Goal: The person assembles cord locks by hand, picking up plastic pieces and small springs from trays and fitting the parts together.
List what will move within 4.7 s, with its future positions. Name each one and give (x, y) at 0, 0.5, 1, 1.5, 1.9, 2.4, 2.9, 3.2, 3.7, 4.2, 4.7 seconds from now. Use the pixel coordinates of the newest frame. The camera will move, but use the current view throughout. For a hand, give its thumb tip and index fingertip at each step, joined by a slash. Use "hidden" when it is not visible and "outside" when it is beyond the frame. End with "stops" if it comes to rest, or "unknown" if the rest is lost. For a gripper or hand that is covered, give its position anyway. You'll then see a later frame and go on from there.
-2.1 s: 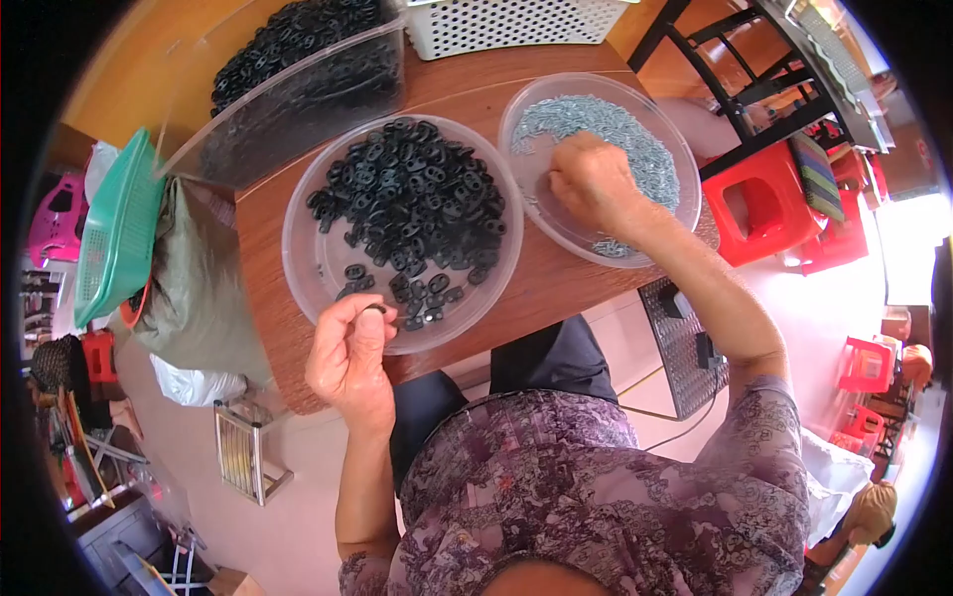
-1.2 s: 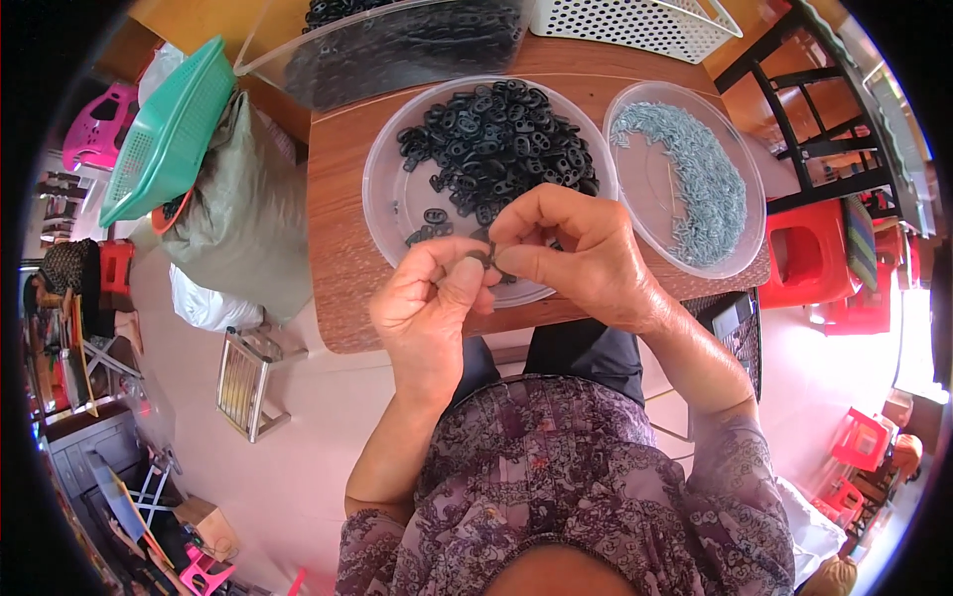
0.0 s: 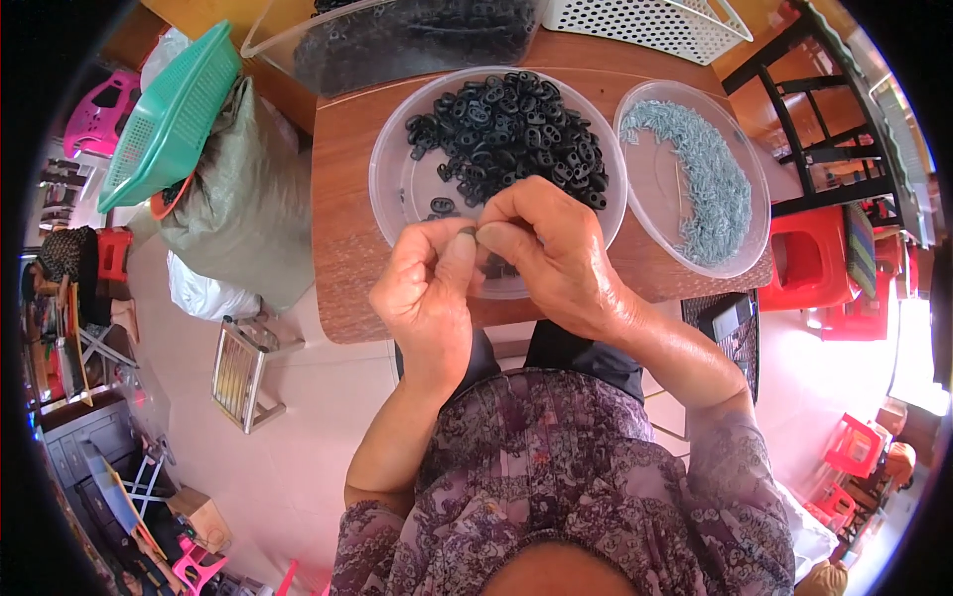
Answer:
black plastic cord lock plunger: (466, 232) (448, 203) (423, 224) (433, 225) (442, 220) (429, 221) (439, 226) (437, 225) (436, 218) (419, 216) (431, 224)
small metal spring: (475, 234) (458, 203) (435, 223) (445, 223) (456, 217) (442, 218) (452, 223) (450, 222) (448, 217) (431, 215) (444, 221)
black oval cord lock housing: hidden hidden hidden hidden (482, 229) (474, 236) (480, 236) (483, 237) (467, 233) (450, 230) (479, 220)
left hand: (466, 235)/(469, 228) (443, 206)/(447, 195) (421, 226)/(420, 213) (428, 226)/(429, 213) (439, 223)/(441, 213) (429, 226)/(426, 215) (439, 231)/(438, 219) (434, 227)/(436, 217) (434, 225)/(429, 211) (419, 223)/(414, 210) (430, 231)/(429, 219)
right hand: (496, 233)/(501, 229) (493, 197)/(494, 195) (546, 230)/(537, 214) (539, 245)/(533, 232) (499, 242)/(498, 218) (490, 240)/(476, 215) (488, 222)/(485, 225) (491, 219)/(488, 221) (464, 246)/(469, 225) (466, 254)/(471, 222) (488, 236)/(492, 218)

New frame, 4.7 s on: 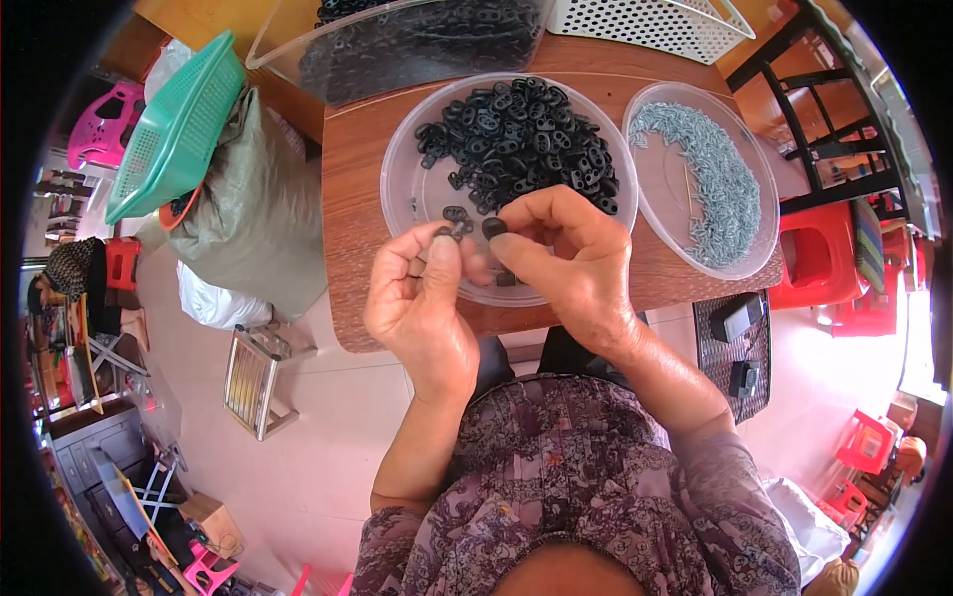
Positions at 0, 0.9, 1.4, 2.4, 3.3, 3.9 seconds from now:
black plastic cord lock plunger: (445, 232) (477, 248) (477, 249) (480, 242) (485, 256) (476, 268)
black oval cord lock housing: (493, 228) (489, 230) (486, 231) (483, 238) (487, 247) (478, 261)
left hand: (445, 240)/(443, 228) (473, 257)/(462, 236) (472, 256)/(460, 238) (482, 243)/(472, 216) (482, 259)/(469, 219) (470, 273)/(459, 234)
right hand: (502, 243)/(506, 226) (513, 234)/(495, 215) (505, 237)/(495, 216) (507, 253)/(498, 234) (506, 275)/(503, 234) (490, 293)/(492, 250)

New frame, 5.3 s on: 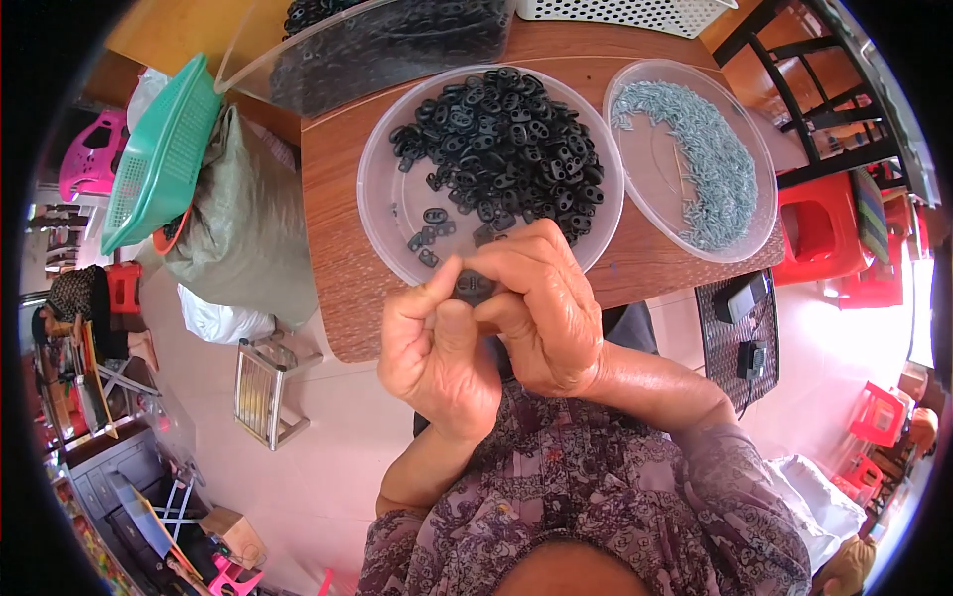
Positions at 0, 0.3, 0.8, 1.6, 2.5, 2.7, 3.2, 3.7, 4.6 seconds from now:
black plastic cord lock plunger: (472, 289) (469, 281) (467, 304) (537, 230) hidden hidden hidden hidden hidden
black oval cord lock housing: (474, 285) (470, 278) (467, 301) (539, 231) hidden hidden hidden hidden hidden
black plastic cord lock plunger: hidden hidden hidden hidden hidden hidden (456, 256) (470, 259) (505, 224)
left hand: (448, 315)/(446, 272) (450, 306)/(446, 270) (447, 330)/(439, 293) (483, 285)/(482, 253) (473, 236)/(483, 212) (462, 245)/(472, 223) (461, 261)/(452, 257) (477, 260)/(468, 251) (507, 222)/(502, 219)
right hand: (474, 302)/(482, 265) (472, 286)/(478, 261) (462, 331)/(473, 286) (544, 243)/(554, 217) (644, 84)/(641, 78) (667, 113)/(662, 107) (654, 142)/(647, 132) (629, 155)/(625, 145) (633, 164)/(639, 162)

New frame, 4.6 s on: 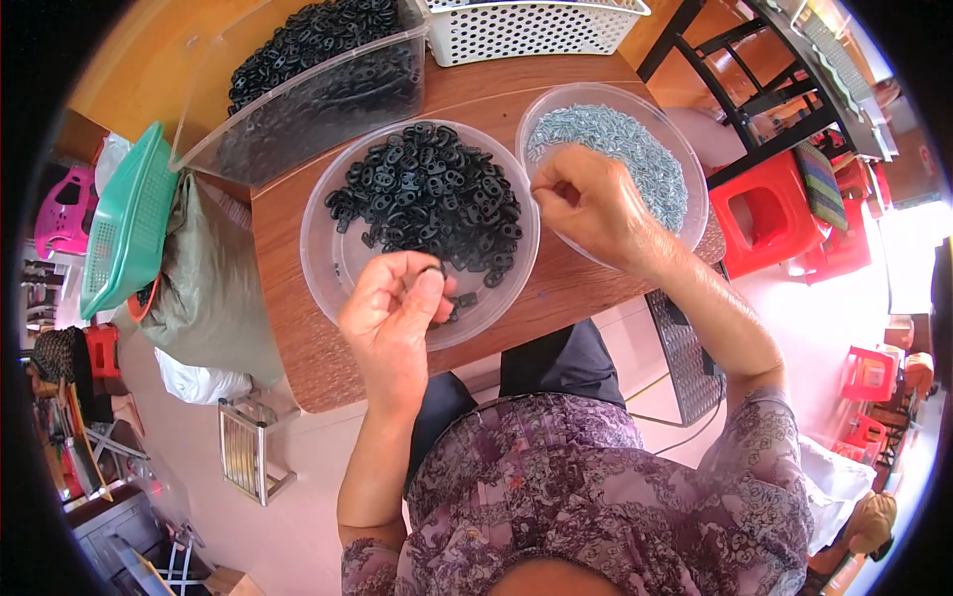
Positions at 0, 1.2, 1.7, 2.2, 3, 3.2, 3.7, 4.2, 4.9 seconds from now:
black plastic cord lock plunger: (432, 271) (409, 284) hidden hidden hidden hidden hidden hidden hidden
small metal spring: hidden hidden hidden (415, 255) (448, 337) (466, 335) (517, 282) (505, 281) (423, 278)
left hand: (432, 269)/(429, 266) (401, 284)/(405, 279) (395, 287)/(400, 279) (393, 254)/(394, 244) (430, 326)/(413, 297) (409, 309)/(397, 289) (408, 285)/(411, 266) (395, 290)/(400, 278) (419, 293)/(412, 269)
right hand: (551, 193)/(556, 191) (446, 293)/(448, 287) (436, 290)/(438, 284) (434, 252)/(442, 248) (464, 347)/(464, 338) (480, 337)/(480, 328) (530, 289)/(527, 284) (522, 286)/(516, 280) (440, 285)/(437, 279)

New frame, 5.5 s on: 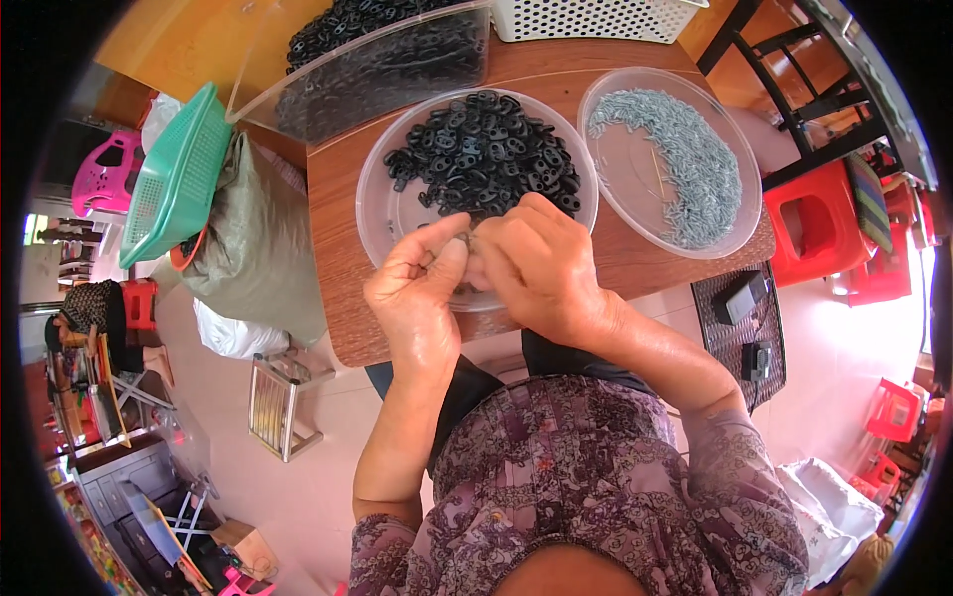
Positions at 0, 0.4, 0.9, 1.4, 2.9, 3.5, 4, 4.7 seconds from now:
small metal spring: (474, 242) (473, 243) (471, 254) (474, 257) hidden (451, 235) (445, 242) (452, 249)
black plastic cord lock plunger: (463, 238) (457, 248) (460, 255) (465, 257) (461, 257) (439, 241) (434, 246) (442, 254)
black oval cord lock housing: hidden hidden hidden hidden hidden hidden (465, 251) (480, 239)
left hand: (458, 240)/(459, 220) (453, 242)/(457, 242) (456, 250)/(460, 252) (459, 253)/(465, 257) (451, 252)/(459, 244) (428, 237)/(438, 234) (419, 244)/(428, 238) (429, 252)/(435, 237)
right hand: (492, 255)/(494, 244) (494, 249)/(491, 249) (493, 260)/(488, 257) (492, 262)/(487, 259) (512, 162)/(512, 150) (493, 260)/(470, 234) (478, 263)/(472, 243) (495, 234)/(486, 225)

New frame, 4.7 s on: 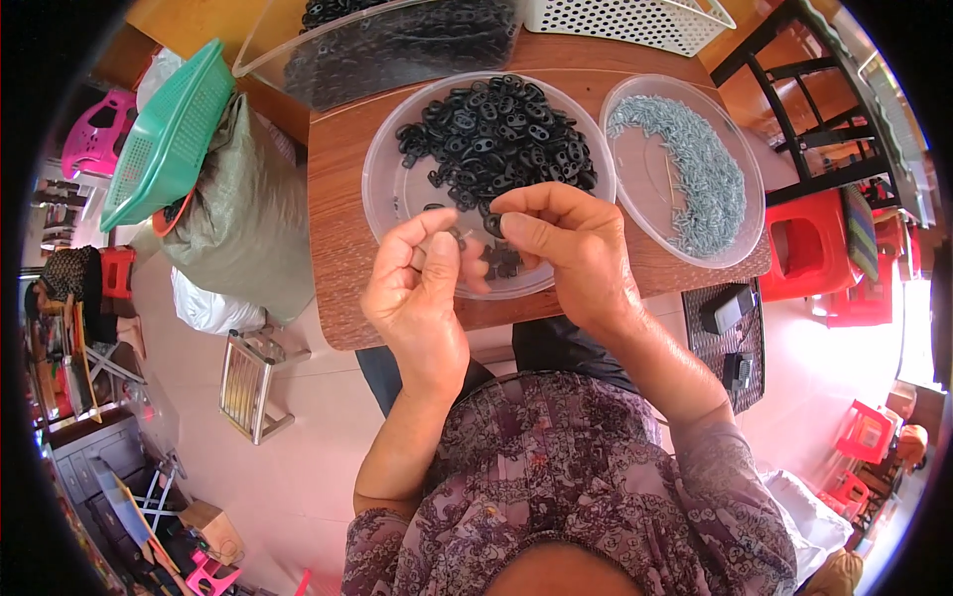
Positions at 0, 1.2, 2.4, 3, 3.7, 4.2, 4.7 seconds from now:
black plastic cord lock plunger: (454, 237) (442, 226) (459, 249) (466, 253) (469, 242) (470, 233) (467, 233)
black oval cord lock housing: (494, 225) (473, 238) (486, 223) (479, 233) (474, 228) stops
left hand: (442, 233)/(448, 218) (428, 227)/(423, 210) (444, 246)/(442, 231) (457, 251)/(448, 230) (460, 239)/(451, 219) (464, 232)/(458, 205) (460, 229)/(455, 203)
right hand: (512, 221)/(501, 211) (489, 233)/(471, 217) (494, 219)/(479, 207) (489, 227)/(470, 220) (487, 220)/(479, 215) (485, 223)/(482, 226) (490, 246)/(482, 217)

